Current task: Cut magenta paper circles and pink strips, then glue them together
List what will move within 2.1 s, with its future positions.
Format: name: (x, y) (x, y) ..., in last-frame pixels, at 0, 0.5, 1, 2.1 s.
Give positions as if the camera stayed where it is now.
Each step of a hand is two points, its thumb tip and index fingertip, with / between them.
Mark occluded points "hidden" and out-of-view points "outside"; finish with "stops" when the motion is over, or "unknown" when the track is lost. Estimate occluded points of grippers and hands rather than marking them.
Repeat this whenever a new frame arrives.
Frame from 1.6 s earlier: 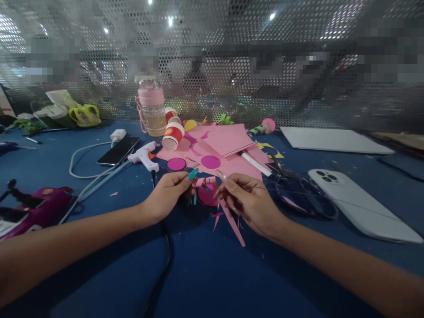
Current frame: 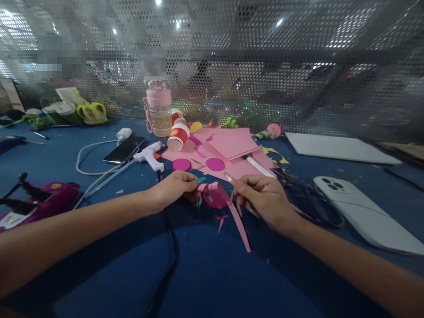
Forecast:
thin wooden stick: (224, 186) (226, 191) (229, 189) (257, 184)
left hand: (205, 184)/(201, 193) (196, 186)/(195, 197) (199, 183)/(203, 195) (203, 186)/(199, 199)
right hand: (228, 180)/(235, 197) (230, 189)/(240, 207) (230, 171)/(243, 190) (236, 179)/(238, 196)

